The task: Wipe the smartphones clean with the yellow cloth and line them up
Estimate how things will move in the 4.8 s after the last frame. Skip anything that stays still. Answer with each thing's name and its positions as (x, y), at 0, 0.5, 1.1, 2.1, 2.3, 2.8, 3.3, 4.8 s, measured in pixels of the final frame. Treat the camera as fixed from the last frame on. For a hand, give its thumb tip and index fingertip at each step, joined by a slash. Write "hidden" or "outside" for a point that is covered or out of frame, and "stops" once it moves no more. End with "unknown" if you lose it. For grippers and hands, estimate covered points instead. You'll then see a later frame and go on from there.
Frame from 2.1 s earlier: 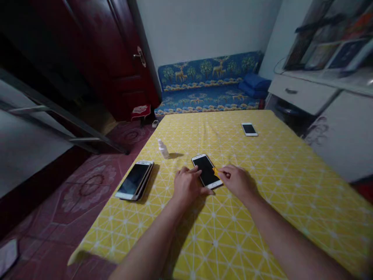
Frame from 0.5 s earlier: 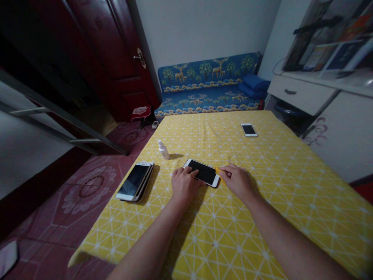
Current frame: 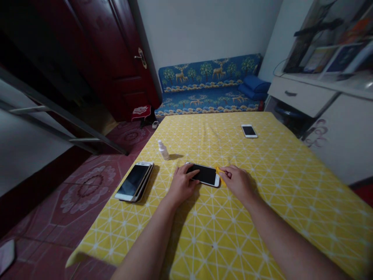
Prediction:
white smartphone with dark edge: (202, 174) (203, 175) (202, 172) (202, 178) (205, 184) (208, 187) (208, 187) (211, 175)
left hand: (197, 181)/(200, 171) (192, 180)/(201, 169) (200, 183)/(197, 173) (190, 180)/(197, 176) (195, 183)/(200, 179) (198, 191)/(207, 185) (198, 211)/(207, 183) (214, 197)/(208, 175)

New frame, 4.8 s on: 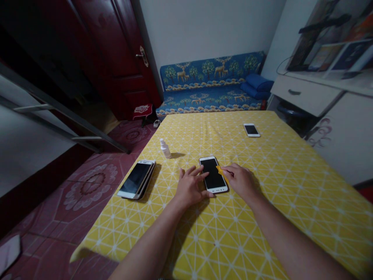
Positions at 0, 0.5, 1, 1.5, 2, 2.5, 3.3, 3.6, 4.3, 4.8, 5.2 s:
white smartphone with dark edge: (213, 174) (210, 171) (206, 170) (205, 170) (203, 172) (203, 172) (204, 173) (203, 173) (203, 172) (200, 170) (205, 180)
yellow cloth: (220, 170) (219, 171) (218, 172) (219, 172) (220, 171) (220, 169) (220, 169) (220, 169) (218, 172) (215, 176) (219, 170)
left hand: (216, 195)/(209, 173) (215, 192)/(207, 171) (215, 190)/(203, 168) (202, 180)/(206, 168) (207, 181)/(202, 168) (210, 180)/(201, 170) (199, 178)/(202, 170) (200, 179)/(204, 167) (201, 178)/(203, 166) (203, 178)/(196, 166) (204, 180)/(201, 177)
right hand: (225, 170)/(220, 170) (225, 171)/(219, 170) (225, 171)/(219, 170) (225, 172)/(219, 170) (224, 171)/(219, 168) (224, 171)/(219, 167) (224, 171)/(219, 168) (224, 171)/(219, 167) (223, 173)/(216, 171) (221, 177)/(214, 174) (225, 171)/(219, 168)

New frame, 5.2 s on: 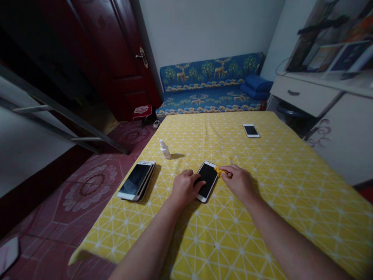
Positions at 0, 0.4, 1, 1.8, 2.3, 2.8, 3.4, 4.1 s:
white smartphone with dark edge: (205, 181) (216, 184) (216, 184) (208, 174) (201, 170) (201, 170) (201, 173) (200, 173)
left hand: (204, 181)/(201, 178) (215, 198)/(213, 187) (215, 214)/(216, 185) (215, 199)/(208, 175) (211, 190)/(202, 170) (194, 178)/(199, 166) (197, 177)/(196, 169) (201, 176)/(193, 176)
right hand: (225, 172)/(219, 169) (226, 170)/(222, 167) (227, 171)/(220, 169) (225, 173)/(217, 172) (223, 174)/(216, 172) (220, 175)/(216, 171) (222, 173)/(218, 171) (222, 174)/(221, 177)

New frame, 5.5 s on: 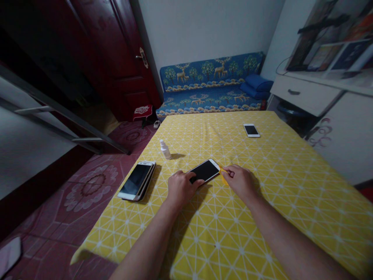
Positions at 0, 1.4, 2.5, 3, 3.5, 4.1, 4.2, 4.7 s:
white smartphone with dark edge: (202, 173) (222, 183) (204, 172) stops
left hand: (202, 180)/(195, 177) (225, 208)/(224, 187) (205, 185)/(206, 176) (200, 179)/(202, 169) (205, 181)/(197, 177) (199, 184)/(202, 171) (198, 184)/(202, 171) (204, 184)/(197, 171)

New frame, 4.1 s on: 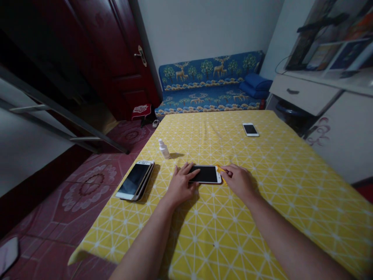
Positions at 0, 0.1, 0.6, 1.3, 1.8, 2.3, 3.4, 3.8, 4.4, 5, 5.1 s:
white smartphone with dark edge: (203, 174) (203, 174) (202, 173) (211, 184) (211, 184) (213, 177) (201, 170) (201, 170) (200, 173) stops
left hand: (198, 183)/(201, 170) (197, 183)/(201, 170) (203, 183)/(196, 170) (209, 199)/(208, 184) (207, 209)/(209, 184) (216, 204)/(211, 179) (202, 179)/(198, 167) (195, 180)/(200, 168) (200, 181)/(194, 172) (190, 178)/(198, 170) (190, 178)/(197, 170)
right hand: (223, 171)/(220, 170) (224, 171)/(220, 171) (223, 171)/(220, 169) (226, 169)/(223, 167) (225, 169)/(221, 167) (224, 171)/(221, 170) (217, 178)/(216, 174) (217, 178)/(217, 174) (221, 173)/(216, 170) stops

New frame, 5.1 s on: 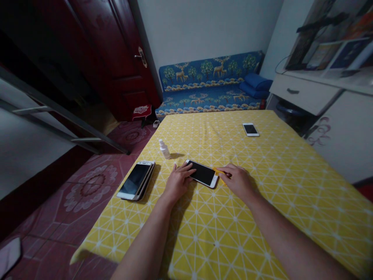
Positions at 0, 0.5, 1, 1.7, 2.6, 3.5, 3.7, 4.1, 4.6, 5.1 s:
white smartphone with dark edge: (201, 173) (201, 174) (201, 172) (203, 173) (211, 189) (208, 181) (205, 178) (199, 171) (196, 168) (195, 168)
yellow cloth: (219, 173) (218, 172) (217, 172) (218, 175) (221, 170) (216, 167) (213, 169) (215, 180) (215, 179) (214, 175)
left hand: (190, 179)/(198, 170) (191, 179)/(198, 170) (197, 181)/(196, 175) (199, 183)/(198, 168) (207, 180)/(201, 167) (205, 177)/(205, 172) (202, 175)/(201, 171) (197, 170)/(195, 167) (193, 169)/(190, 169) (192, 169)/(191, 168)
right hand: (222, 172)/(216, 169) (222, 172)/(216, 169) (223, 174)/(216, 171) (222, 177)/(220, 176) (223, 171)/(220, 170) (220, 171)/(218, 169) (218, 173)/(216, 172) (219, 178)/(215, 177) (219, 175)/(216, 172) (218, 173)/(213, 170)

